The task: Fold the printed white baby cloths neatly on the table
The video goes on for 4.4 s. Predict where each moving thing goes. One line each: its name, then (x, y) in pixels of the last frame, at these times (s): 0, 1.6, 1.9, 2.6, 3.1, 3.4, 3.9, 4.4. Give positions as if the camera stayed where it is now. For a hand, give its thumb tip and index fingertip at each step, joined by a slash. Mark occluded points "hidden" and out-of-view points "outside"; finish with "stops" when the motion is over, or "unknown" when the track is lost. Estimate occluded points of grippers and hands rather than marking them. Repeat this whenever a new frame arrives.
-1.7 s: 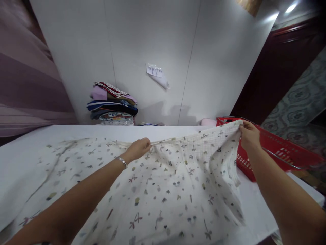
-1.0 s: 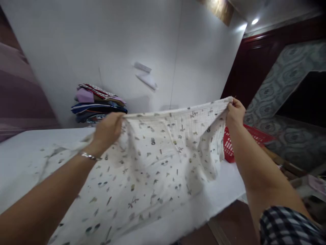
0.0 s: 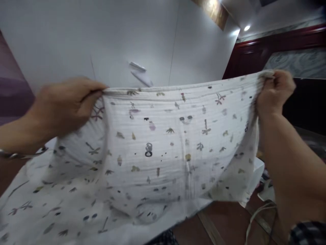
white printed baby cloth: (138, 160) (154, 169) (154, 165) (127, 165) (124, 165) (125, 163) (127, 163) (128, 163)

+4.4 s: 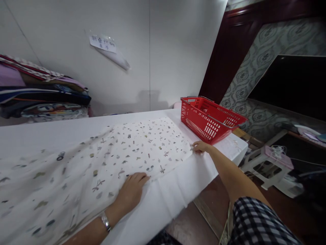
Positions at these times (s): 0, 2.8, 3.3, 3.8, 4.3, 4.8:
white printed baby cloth: (97, 170) (144, 161) (120, 174) (118, 166) (96, 178) (86, 181)
left hand: (136, 188)/(150, 179) (129, 212)/(134, 206) outside/(90, 234) outside unknown
right hand: (192, 151)/(192, 149) (173, 160)/(172, 157) (129, 192)/(125, 180) (133, 190)/(128, 180) (132, 189)/(127, 178) outside

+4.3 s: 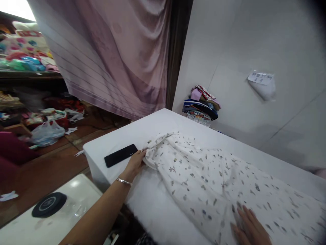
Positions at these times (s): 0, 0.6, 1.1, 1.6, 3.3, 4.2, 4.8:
white printed baby cloth: (232, 191) (228, 187) (227, 186) (219, 182) (226, 195) (261, 221) (274, 238)
left hand: (148, 150)/(148, 152) (152, 172)/(146, 168) (151, 164)/(153, 161) (130, 141)/(133, 138) (147, 204)/(146, 205) (181, 170)/(191, 168) (212, 216)/(209, 203)
right hand: (237, 228)/(233, 209) (168, 182)/(163, 177) (171, 171)/(170, 172) (174, 202)/(170, 204) (211, 180)/(208, 179) (214, 191)/(211, 183) (209, 194)/(207, 182)

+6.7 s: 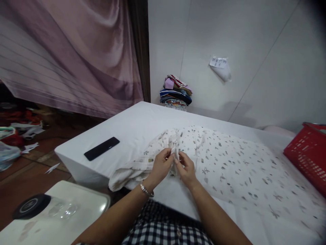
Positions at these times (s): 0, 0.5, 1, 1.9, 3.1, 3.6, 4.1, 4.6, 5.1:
white printed baby cloth: (216, 163) (219, 165) (219, 165) (186, 157) (149, 132) (143, 136) (138, 141) (138, 142) (140, 144)
left hand: (174, 154)/(175, 155) (175, 155)/(177, 159) (176, 155)/(173, 161) (151, 136)/(153, 135) (77, 141)/(72, 142) (79, 141)/(77, 141) (82, 142)/(84, 142) (85, 140)/(87, 144) (107, 135)/(107, 136)
right hand: (176, 160)/(177, 151) (180, 160)/(176, 152) (178, 163)/(172, 157) (156, 103)/(160, 101) (137, 84)/(137, 81) (134, 87)/(134, 85) (134, 98)/(134, 96) (135, 104)/(135, 103) (136, 106)/(136, 105)

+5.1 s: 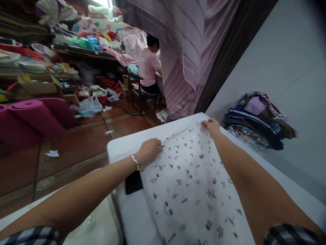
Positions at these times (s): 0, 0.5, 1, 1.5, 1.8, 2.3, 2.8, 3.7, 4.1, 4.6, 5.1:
white printed baby cloth: (194, 191) (189, 186) (183, 182) (184, 181) (182, 180) (182, 179) (180, 178) (181, 177) (182, 179) (184, 182) (195, 187)
left hand: (161, 149)/(159, 149) (156, 141)/(155, 142) (155, 143)/(156, 144) (156, 143)/(157, 144) (157, 142)/(156, 146) stops
right hand: (204, 122)/(206, 121) (202, 122)/(203, 121) (195, 128)/(195, 123) (188, 131)/(186, 133) (188, 129)/(185, 129) (195, 127)/(193, 125) (198, 129)/(199, 130) (183, 132)/(181, 133) (183, 129)/(180, 130) (178, 136)/(182, 130) (191, 142)/(195, 136)

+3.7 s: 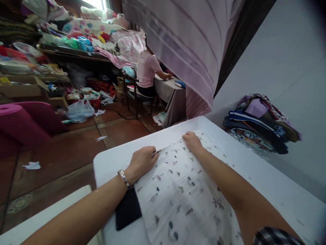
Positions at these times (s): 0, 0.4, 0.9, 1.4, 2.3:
white printed baby cloth: (186, 194) (186, 195) (190, 200) (202, 206) (231, 235)
right hand: (184, 138)/(182, 139) (184, 135)/(181, 136) (179, 143)/(183, 136) (194, 149)/(198, 142) (241, 169)/(238, 169)

